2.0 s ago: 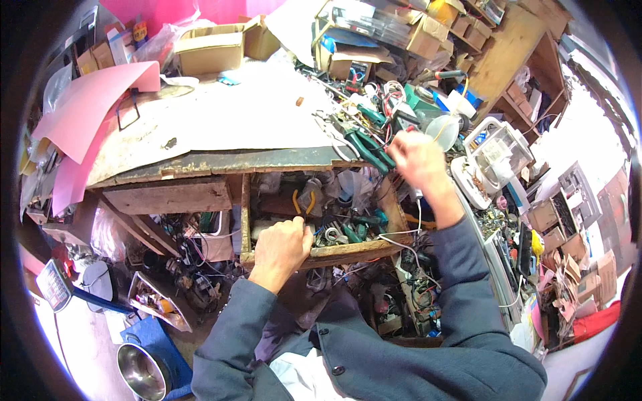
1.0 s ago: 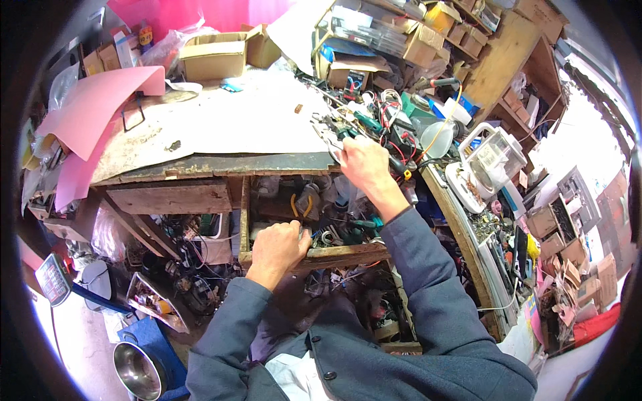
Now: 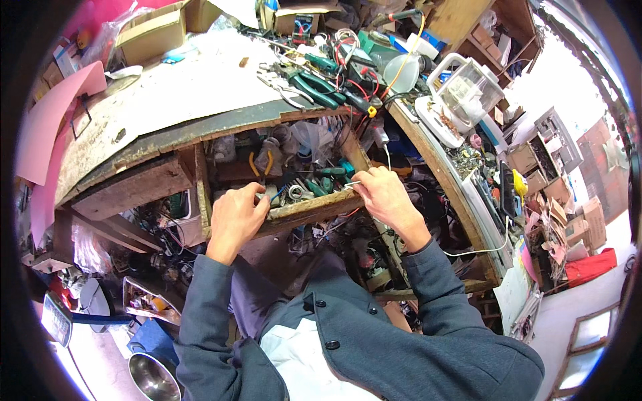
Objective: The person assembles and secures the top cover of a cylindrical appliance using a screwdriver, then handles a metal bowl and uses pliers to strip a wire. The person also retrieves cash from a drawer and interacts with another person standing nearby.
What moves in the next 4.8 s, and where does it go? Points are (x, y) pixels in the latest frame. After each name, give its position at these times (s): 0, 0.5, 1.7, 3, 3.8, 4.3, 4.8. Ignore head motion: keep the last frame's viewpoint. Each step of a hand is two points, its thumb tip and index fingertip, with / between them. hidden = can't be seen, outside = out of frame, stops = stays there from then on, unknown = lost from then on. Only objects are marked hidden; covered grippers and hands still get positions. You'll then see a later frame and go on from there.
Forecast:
wooden tool drawer: (284, 175) (277, 176) (271, 180) (271, 180) (255, 177) (270, 163) (263, 160)
thin blue wire: hidden hidden (241, 113) (227, 97) (227, 97) (227, 97) hidden
left hand: (265, 198)/(259, 193) (253, 192)/(251, 181) (198, 260)/(203, 252) (208, 278)/(208, 268) (214, 251)/(192, 233) (240, 215)/(203, 188) (252, 232)/(214, 192)
right hand: (356, 189)/(358, 182) (324, 200)/(325, 189) (288, 129)/(293, 128) (208, 235)/(208, 224) (203, 226)/(206, 216) (213, 186)/(204, 177) (258, 174)/(270, 173)

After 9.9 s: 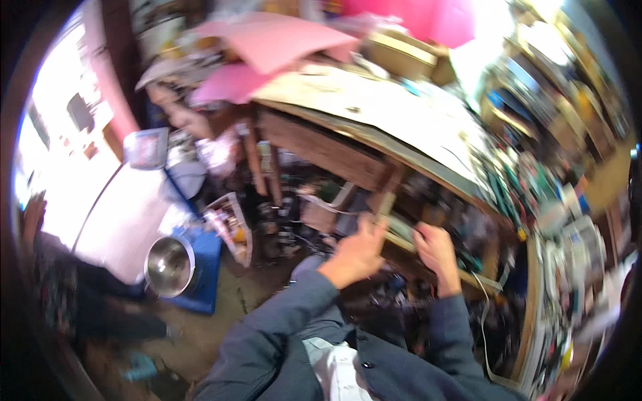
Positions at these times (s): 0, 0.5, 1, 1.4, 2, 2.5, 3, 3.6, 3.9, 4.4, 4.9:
wooden tool drawer: (446, 229) (456, 245) (456, 260) (453, 251) (445, 243) (433, 263) (426, 259) (423, 249) (422, 248) (424, 251) (425, 254)
left hand: (379, 259)/(385, 219) (397, 254)/(403, 240) (392, 276)/(397, 268) (385, 301)/(392, 289) (390, 303)/(391, 294) (397, 300)/(394, 292) (398, 297)/(394, 288) (397, 297)/(392, 288) (395, 297)/(391, 287) (397, 296)/(393, 287) (387, 284)/(386, 259)
right hand: (417, 232)/(420, 234) (414, 237)/(420, 244) (407, 279)/(417, 277) (398, 304)/(407, 295) (392, 303)/(410, 296) (404, 297)/(416, 290) (402, 291)/(419, 286) stops

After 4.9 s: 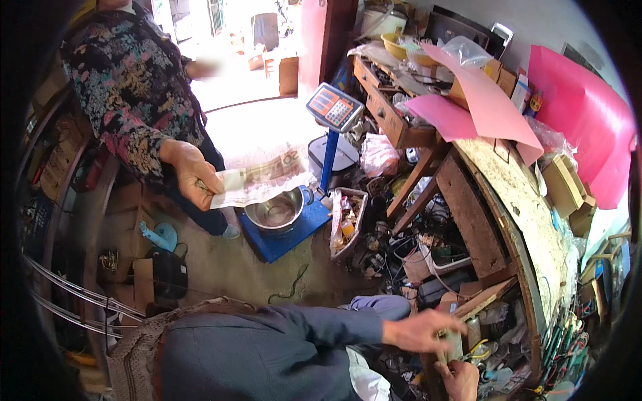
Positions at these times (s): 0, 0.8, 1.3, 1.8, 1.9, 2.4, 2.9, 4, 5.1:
brownish banknote: (261, 178) (211, 189) (246, 202) (325, 244) (327, 246) (333, 255) (355, 274) (374, 298) (346, 281)
blue banknote: hidden hidden hidden hidden hidden hidden (517, 307) (243, 154) (206, 67)
left hand: (447, 350)/(458, 332) (216, 196)/(235, 177) (253, 211)/(269, 197) (333, 248)/(350, 255) (336, 252)/(352, 259) (343, 260)/(354, 261) (369, 280)/(378, 278) (375, 311)/(378, 314) (344, 283)/(360, 282)
right hand: (442, 363)/(450, 371) (513, 321)/(510, 318) (508, 296)/(510, 298) (506, 296)/(506, 299) (504, 294)/(501, 296) (503, 293)/(503, 299) (518, 306)/(519, 309) (268, 149)/(266, 168) (342, 217)/(351, 230)

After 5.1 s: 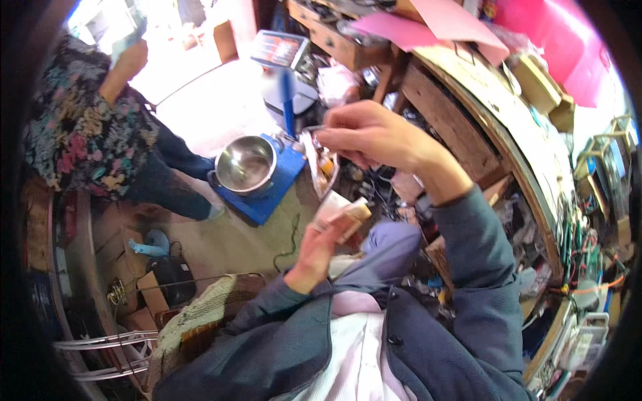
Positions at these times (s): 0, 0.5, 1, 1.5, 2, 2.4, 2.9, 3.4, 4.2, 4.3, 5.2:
wooden tool drawer: (512, 251) (512, 251) (512, 251) (512, 251) (512, 251) (512, 251) (512, 251) (512, 251) (512, 251) (512, 251) (509, 270)
brownish banknote: (341, 216) (413, 227) (524, 246) (516, 238) (519, 220) (514, 215) (513, 209) hidden hidden hidden hidden
left hand: (340, 217)/(356, 212) (407, 230)/(421, 231) (487, 231)/(492, 218) (500, 221)/(508, 201) (499, 222)/(512, 192) (500, 221)/(511, 196) (495, 217)/(505, 194) (494, 211)/(504, 196) (500, 212)/(508, 197) (504, 212)/(512, 197) (443, 214)/(452, 224)
right hand: (315, 142)/(330, 154) (426, 219)/(423, 221) (527, 248)/(531, 245) (517, 253)/(523, 247) (517, 232)/(520, 227) (513, 224)/(514, 216) (515, 218)/(516, 213) (510, 208)/(511, 203) (504, 216)/(506, 208) (508, 216)/(509, 209) (454, 275)/(466, 285)

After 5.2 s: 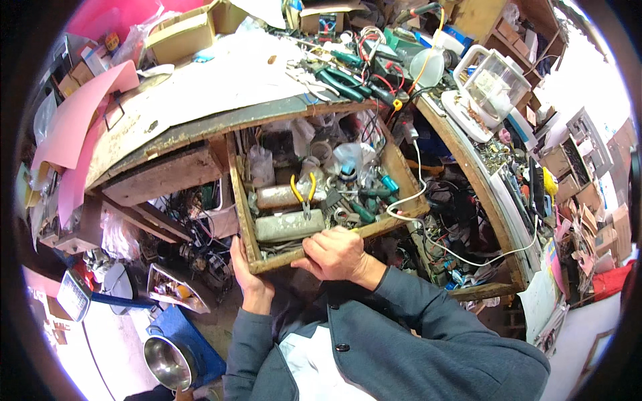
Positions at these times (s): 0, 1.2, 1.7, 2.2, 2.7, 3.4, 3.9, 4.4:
wooden tool drawer: (319, 190) (303, 169) stops
thin blue wire: (273, 85) (290, 81) (274, 203) (270, 230) (277, 265) (261, 262) (231, 239) (224, 232)
metal scissors: (313, 83) (313, 83) (313, 83) (313, 83) (313, 83) (313, 83) (311, 58) (236, 253)
left hand: (232, 240)/(249, 228) (278, 187)/(269, 181) (277, 206)/(265, 174) (260, 230)/(261, 221) (266, 228)/(264, 217) (227, 232)/(230, 232) (177, 236)/(181, 233) (181, 225)/(187, 219)
right hand: (295, 263)/(313, 251) (301, 84)/(313, 85) (276, 205)/(283, 193) (281, 235)/(271, 230) (266, 219)/(267, 217) (301, 97)/(311, 98) (325, 53)/(331, 57) (261, 245)/(255, 253)

